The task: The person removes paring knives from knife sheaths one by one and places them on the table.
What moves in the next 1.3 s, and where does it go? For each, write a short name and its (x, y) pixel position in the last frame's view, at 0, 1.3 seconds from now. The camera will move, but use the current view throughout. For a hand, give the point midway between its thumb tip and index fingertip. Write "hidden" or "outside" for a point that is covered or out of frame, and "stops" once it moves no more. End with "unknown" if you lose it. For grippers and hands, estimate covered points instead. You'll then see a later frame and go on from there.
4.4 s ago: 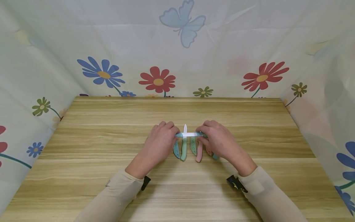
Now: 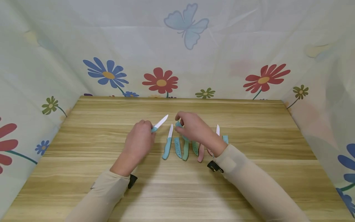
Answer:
blue-handled paring knife: (157, 126) (150, 133)
blue knife sheath: (179, 125) (157, 147)
left hand: (150, 132) (144, 137)
right hand: (172, 124) (156, 135)

